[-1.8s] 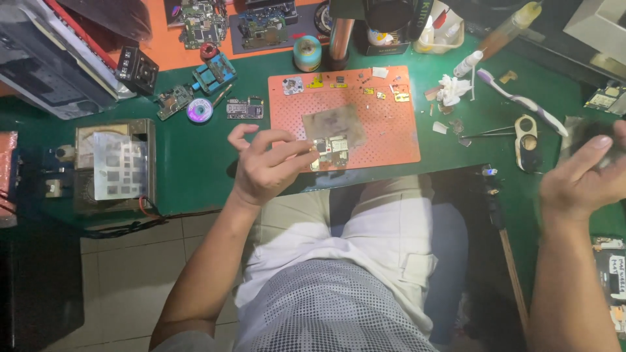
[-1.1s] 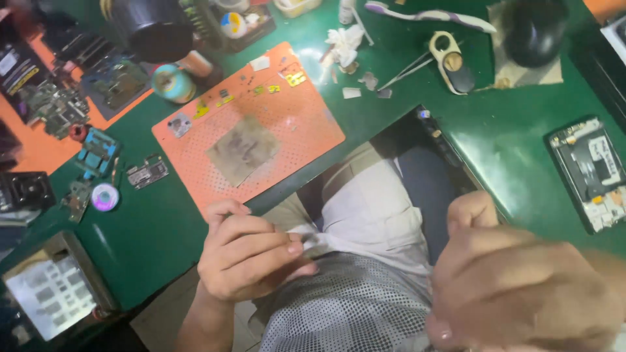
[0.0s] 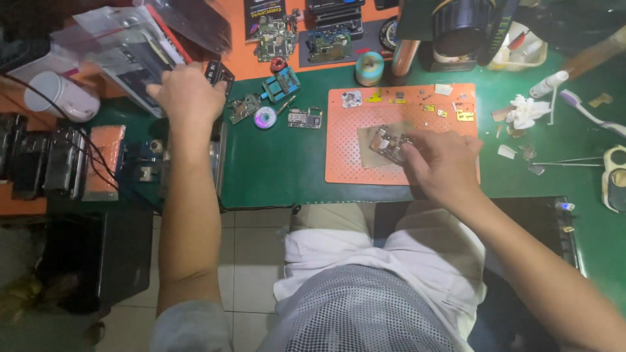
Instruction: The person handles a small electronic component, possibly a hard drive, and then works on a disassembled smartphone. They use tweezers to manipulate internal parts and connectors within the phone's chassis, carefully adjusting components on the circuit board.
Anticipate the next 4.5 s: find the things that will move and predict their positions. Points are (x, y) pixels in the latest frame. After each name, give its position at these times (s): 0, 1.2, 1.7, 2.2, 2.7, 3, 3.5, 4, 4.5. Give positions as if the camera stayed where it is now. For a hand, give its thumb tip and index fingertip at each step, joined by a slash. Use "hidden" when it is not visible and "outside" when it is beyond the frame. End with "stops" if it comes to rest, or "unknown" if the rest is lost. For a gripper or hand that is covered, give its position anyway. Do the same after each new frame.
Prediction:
phone motherboard with metal shields: (389, 145) (386, 153) (401, 151) (405, 149) (415, 136) (445, 116) (395, 152) stops
small black square cooling fan: (217, 78) (336, 140) (368, 150) (354, 139) (374, 157) (367, 160) (374, 145) (378, 150) (378, 150)
left hand: (223, 84)/(202, 74) (329, 143)/(325, 124) (383, 172)/(383, 127) (349, 147)/(364, 110) (380, 173)/(385, 146) (374, 181)/(379, 155) (394, 162)/(383, 125) (379, 181)/(375, 115) (372, 179)/(369, 132)
right hand: (404, 147)/(407, 134) (391, 169)/(406, 146) (407, 165)/(414, 152) (422, 165)/(430, 151) (428, 153)/(435, 145) (454, 137)/(461, 130) (411, 163)/(410, 152) (391, 176)/(401, 162) (389, 169)/(400, 140)

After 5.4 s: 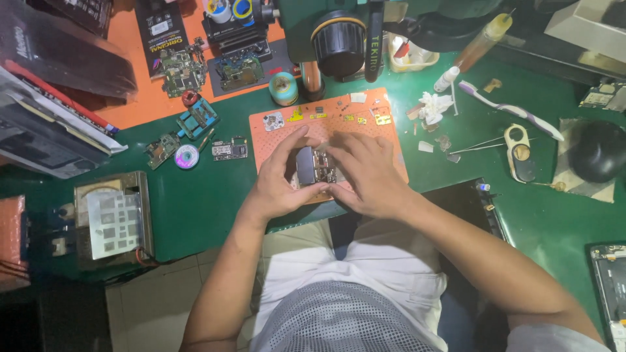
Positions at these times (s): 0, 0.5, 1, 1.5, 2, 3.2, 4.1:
left hand: (330, 186)/(307, 128) (328, 186)/(306, 124) (330, 184)/(308, 124) (328, 184)/(309, 128) (328, 185)/(310, 128) (327, 182)/(329, 150) (331, 186)/(324, 140)
right hand: (324, 187)/(324, 148) (326, 184)/(331, 149) (329, 186)/(331, 148) (326, 186)/(325, 151) (334, 183)/(328, 154) (341, 165)/(330, 147) (327, 184)/(330, 149)

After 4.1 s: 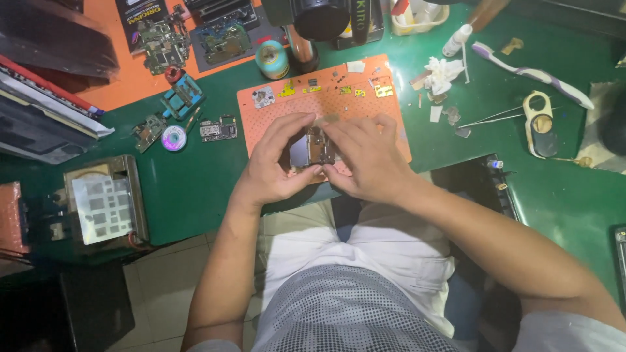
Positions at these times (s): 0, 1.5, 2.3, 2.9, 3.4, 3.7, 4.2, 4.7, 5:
left hand: (323, 167)/(312, 116) (323, 163)/(321, 127) (320, 162)/(313, 118) (323, 164)/(316, 120) (326, 165)/(315, 119) (327, 168)/(316, 121) stops
right hand: (321, 165)/(322, 127) (324, 162)/(325, 126) (325, 162)/(323, 129) (323, 161)/(328, 122) (334, 151)/(332, 138) (325, 168)/(320, 141) (330, 170)/(320, 149) (330, 158)/(326, 138) (328, 171)/(318, 139)

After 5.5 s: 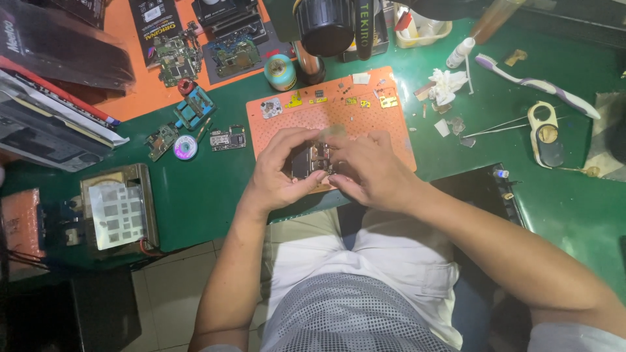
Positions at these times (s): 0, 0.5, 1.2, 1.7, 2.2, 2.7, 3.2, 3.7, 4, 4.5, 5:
phone motherboard with metal shields: (321, 158) (324, 160) (324, 163) (324, 164) (323, 163) (343, 157) (449, 170) outside outside outside outside
small black square cooling fan: (301, 162) (305, 164) (305, 160) (306, 161) (305, 161) (219, 176) (188, 184) hidden hidden hidden hidden
left hand: (325, 173)/(314, 132) (325, 179)/(322, 132) (307, 185)/(306, 127) (309, 183)/(311, 132) (310, 184)/(311, 133) (215, 179)/(210, 154) (197, 181)/(177, 163) unknown
right hand: (328, 178)/(329, 165) (329, 177)/(329, 162) (330, 177)/(324, 152) (331, 179)/(325, 152) (331, 179)/(325, 150) (345, 173)/(345, 140) (463, 181)/(453, 166) outside outside outside outside

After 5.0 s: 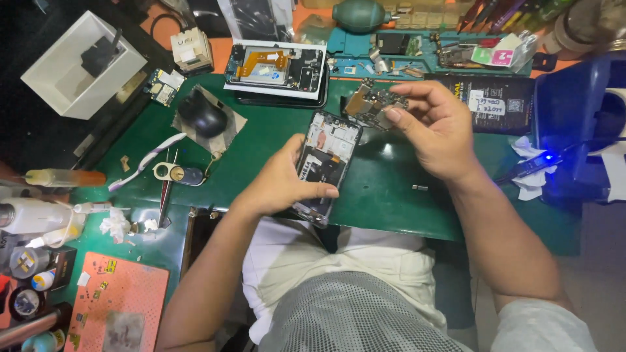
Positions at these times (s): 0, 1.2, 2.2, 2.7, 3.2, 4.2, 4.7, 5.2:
phone motherboard with metal shields: (375, 105) (337, 148) (336, 149) (338, 154) (337, 155) (310, 140) stops
open smartphone chassis with labelled battery: (325, 166) (338, 177) (337, 176) (338, 180) (337, 182) (326, 159) stops
left hand: (337, 194)/(319, 151) (323, 172)/(335, 151) (322, 157)/(336, 156) (318, 158)/(327, 171) (322, 152)/(323, 179) (305, 160)/(318, 161) (305, 167)/(317, 168) (300, 164)/(313, 166)
right hand: (396, 113)/(401, 90) (359, 141)/(356, 137) (355, 140)/(351, 132) (356, 157)/(352, 136) (355, 158)/(349, 138) (330, 205)/(325, 146) (328, 206)/(324, 152) (328, 203)/(334, 144)

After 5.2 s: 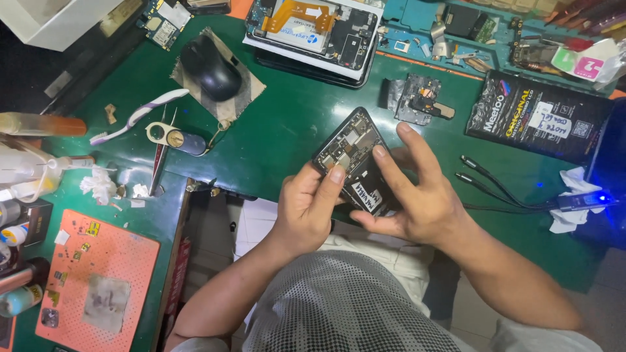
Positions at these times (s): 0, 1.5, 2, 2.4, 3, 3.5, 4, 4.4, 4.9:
phone motherboard with metal shields: (348, 145) (351, 146) (350, 146) (351, 147) (364, 157) (369, 169) (371, 174) (375, 184) (376, 187)
open smartphone chassis with labelled battery: (362, 169) (365, 169) (364, 169) (363, 168) (364, 179) (366, 183) (368, 184) (372, 191) (372, 192)
left hand: (338, 174)/(349, 173) (345, 178)/(354, 173) (343, 176)/(353, 173) (367, 188)/(351, 147) (376, 186)/(353, 126) (377, 194)/(361, 133) (376, 197)/(366, 147) (377, 201)/(368, 153) (374, 200)/(369, 155)
right hand: (354, 213)/(381, 152) (353, 216)/(377, 152) (352, 216)/(383, 149) (355, 210)/(380, 151) (385, 179)/(383, 165) (386, 182)/(386, 173) (386, 193)/(385, 174) (386, 193)/(388, 184) (387, 195)/(388, 182)

